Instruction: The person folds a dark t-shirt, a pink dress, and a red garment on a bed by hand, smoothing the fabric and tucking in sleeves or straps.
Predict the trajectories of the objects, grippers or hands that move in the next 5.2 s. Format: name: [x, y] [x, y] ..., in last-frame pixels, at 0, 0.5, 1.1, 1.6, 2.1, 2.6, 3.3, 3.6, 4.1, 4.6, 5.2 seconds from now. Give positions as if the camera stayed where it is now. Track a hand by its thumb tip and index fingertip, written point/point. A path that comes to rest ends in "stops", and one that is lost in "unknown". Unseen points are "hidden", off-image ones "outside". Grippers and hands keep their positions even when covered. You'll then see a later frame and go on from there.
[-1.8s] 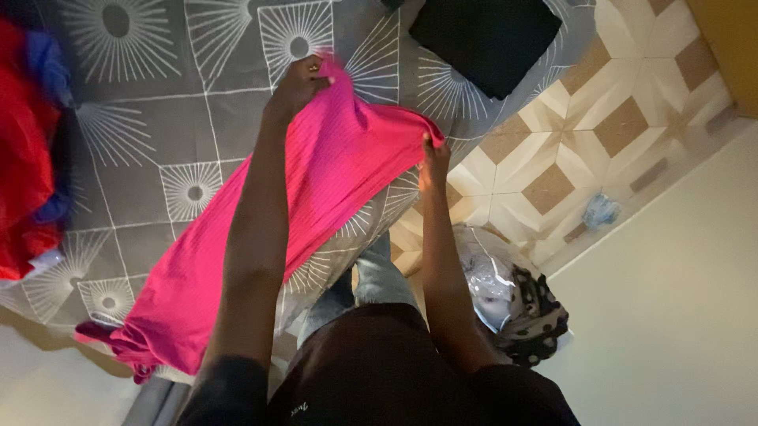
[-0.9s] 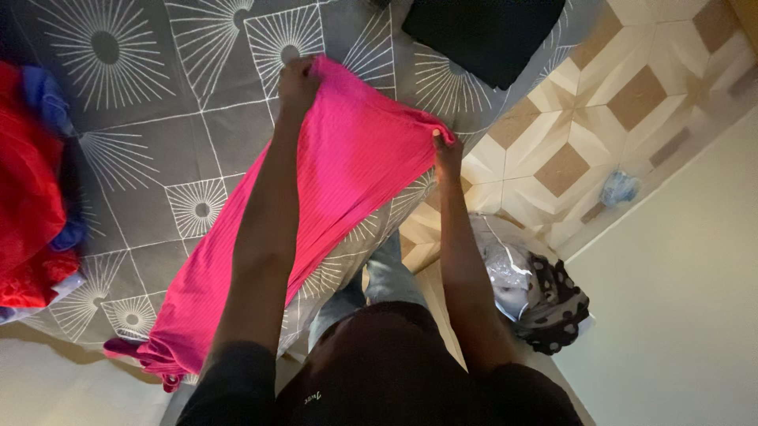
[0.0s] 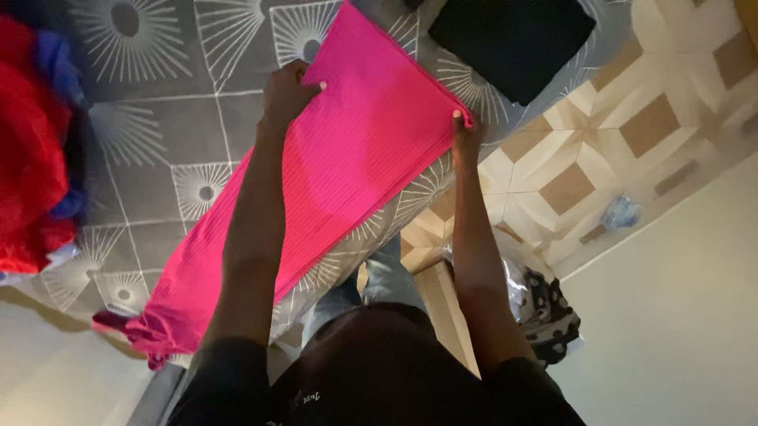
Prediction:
pink ribbed dress: [290, 199] [288, 194] [308, 184] [296, 208] [291, 215] [252, 236] [248, 245] [238, 246] [218, 249] [192, 284] [191, 300]
left hand: [324, 85]/[307, 70] [264, 170]/[254, 153] [262, 271]/[261, 276] [247, 303]/[247, 304] [233, 316]/[240, 311] [210, 336]/[211, 326] [211, 304]/[210, 304] [201, 325]/[209, 311] [178, 343]/[181, 329] [165, 371]/[169, 363] [168, 314]/[190, 297]
right hand: [456, 111]/[454, 115] [416, 143]/[429, 133] [354, 207]/[374, 184] [355, 216]/[380, 190] [360, 215]/[378, 207] [290, 229]/[282, 211] [171, 280]/[173, 273] [165, 265]/[153, 258] [152, 282]/[140, 253] [99, 305]/[105, 295] [178, 372]/[181, 359]

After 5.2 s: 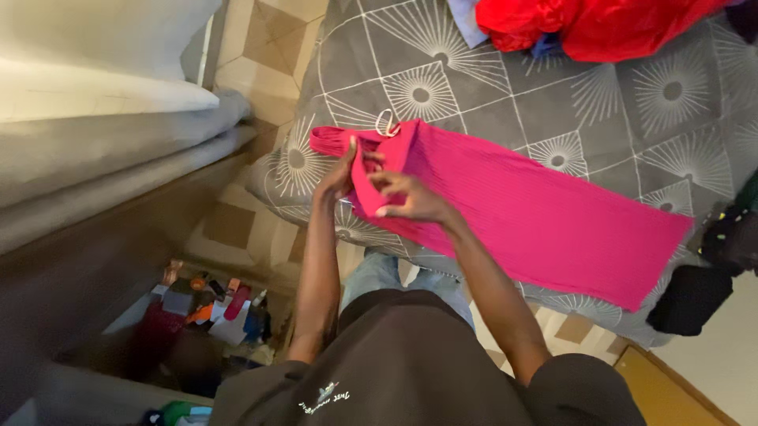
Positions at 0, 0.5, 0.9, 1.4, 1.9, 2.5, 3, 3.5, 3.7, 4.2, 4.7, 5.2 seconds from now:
pink ribbed dress: [509, 211] [525, 224] [528, 226] [561, 252] [566, 252] [562, 244] [561, 258] [525, 235] [554, 275] [545, 249] [541, 245] [538, 236]
left hand: [348, 138]/[376, 156] [326, 146]/[336, 134] [276, 123]/[280, 112] [431, 183]/[430, 169] [490, 237]/[489, 226] [457, 230]/[462, 217] [317, 209]/[320, 200] [293, 185]/[276, 174] [337, 188]/[331, 175] [403, 194]/[396, 184] [405, 195]/[396, 186] [418, 162]/[425, 150]
right hand: [379, 217]/[383, 208] [425, 196]/[432, 188] [437, 191]/[442, 180] [446, 158]/[423, 135] [485, 208]/[486, 193] [467, 188]/[465, 181] [557, 191]/[553, 153] unknown

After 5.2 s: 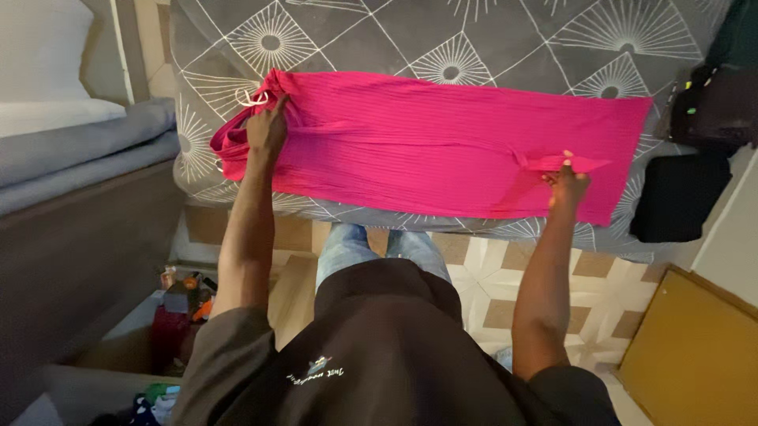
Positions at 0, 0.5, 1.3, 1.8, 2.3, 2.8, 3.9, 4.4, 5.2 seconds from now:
pink ribbed dress: [432, 147] [430, 154] [438, 155] [439, 156] [438, 162] [427, 156] [382, 171] [354, 174] [393, 155]
left hand: [279, 110]/[282, 94] [242, 83]/[240, 79] [251, 85]/[240, 87] [254, 83]/[244, 86] [252, 86]/[243, 88] [224, 116]/[213, 114] [216, 226]/[214, 220] [236, 230]/[225, 214] [301, 201]/[288, 192]
right hand: [568, 152]/[565, 150] [591, 149]/[592, 147] [609, 160]/[608, 164] [596, 143]/[596, 151] [608, 139]/[631, 136] [476, 158]/[504, 146] [164, 147]/[170, 147] [18, 130]/[38, 114] [556, 158]/[517, 153]

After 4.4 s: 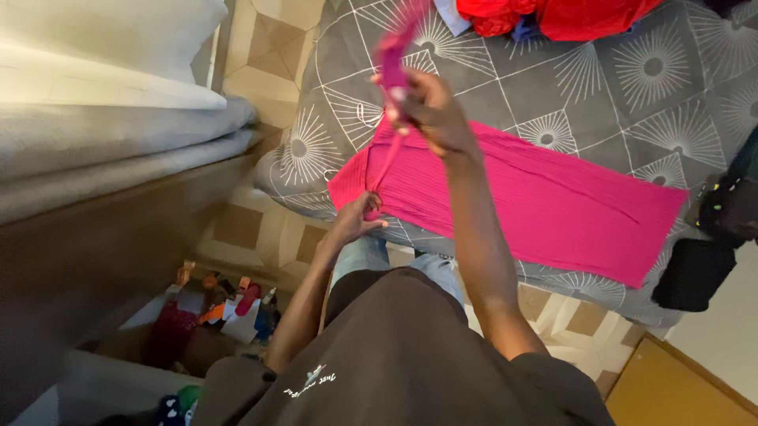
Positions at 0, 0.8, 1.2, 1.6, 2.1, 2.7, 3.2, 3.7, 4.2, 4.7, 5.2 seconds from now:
pink ribbed dress: [512, 199] [508, 192] [528, 198] [533, 201] [522, 206] [526, 198] [533, 201] stops
left hand: [385, 224]/[377, 207] [447, 211]/[442, 200] [397, 194]/[401, 199] [377, 190]/[365, 192] [367, 191]/[361, 188] [373, 180]/[364, 172] [438, 188]/[421, 166] [420, 184]/[413, 169] [405, 114]/[401, 100] [396, 89]/[401, 84] [392, 92]/[395, 85]
right hand: [394, 93]/[382, 83] [750, 222]/[702, 212] outside/[747, 221] outside/[733, 243] [729, 268]/[719, 265] [648, 261]/[660, 268] [596, 245]/[626, 244] [577, 242]/[603, 238] [506, 205]/[528, 195] [488, 193]/[516, 181] [488, 195]/[515, 184]

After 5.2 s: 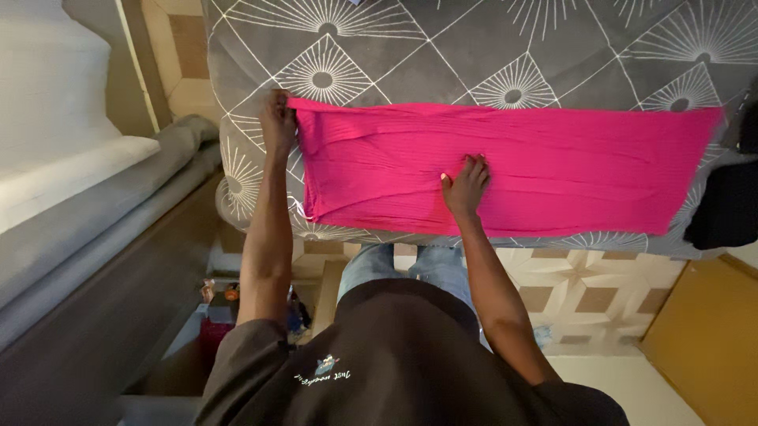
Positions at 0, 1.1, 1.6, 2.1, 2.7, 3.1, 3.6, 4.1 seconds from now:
pink ribbed dress: [495, 169] [492, 163] [496, 164] [498, 166] [499, 158] [496, 157] [496, 156] [513, 160]
left hand: [293, 105]/[291, 97] [289, 102]/[287, 102] [334, 140]/[334, 139] [332, 136]/[337, 143] [348, 119]/[342, 104] [342, 109]/[335, 99] [353, 91]/[349, 93] [388, 98]/[377, 90]
right hand: [443, 177]/[471, 157] [413, 118]/[421, 108] [424, 120]/[427, 113] [431, 120]/[436, 108] [411, 106]/[418, 96] [422, 103]/[429, 92] [461, 109]/[469, 93] [504, 110]/[513, 100]

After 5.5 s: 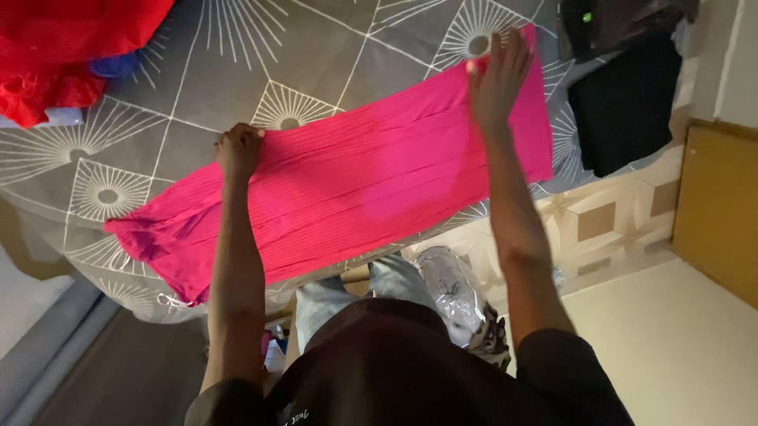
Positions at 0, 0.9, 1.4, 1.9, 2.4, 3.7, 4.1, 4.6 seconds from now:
pink ribbed dress: [349, 183] [342, 176] [342, 176] [314, 171] [313, 172] [404, 134] [401, 137] [396, 115]
left hand: [266, 130]/[253, 135] [275, 216]/[244, 209] [211, 265]/[183, 281] [208, 273]/[178, 283] [212, 291]/[203, 291] [542, 180]/[552, 174] [546, 182]/[560, 172] [505, 89]/[522, 72]
right hand: [467, 67]/[493, 39] [417, 145]/[443, 122] [294, 223]/[292, 199] [146, 225]/[101, 214] [132, 223]/[119, 227] [554, 48]/[545, 42] [557, 56]/[551, 47] [568, 138]/[565, 141]

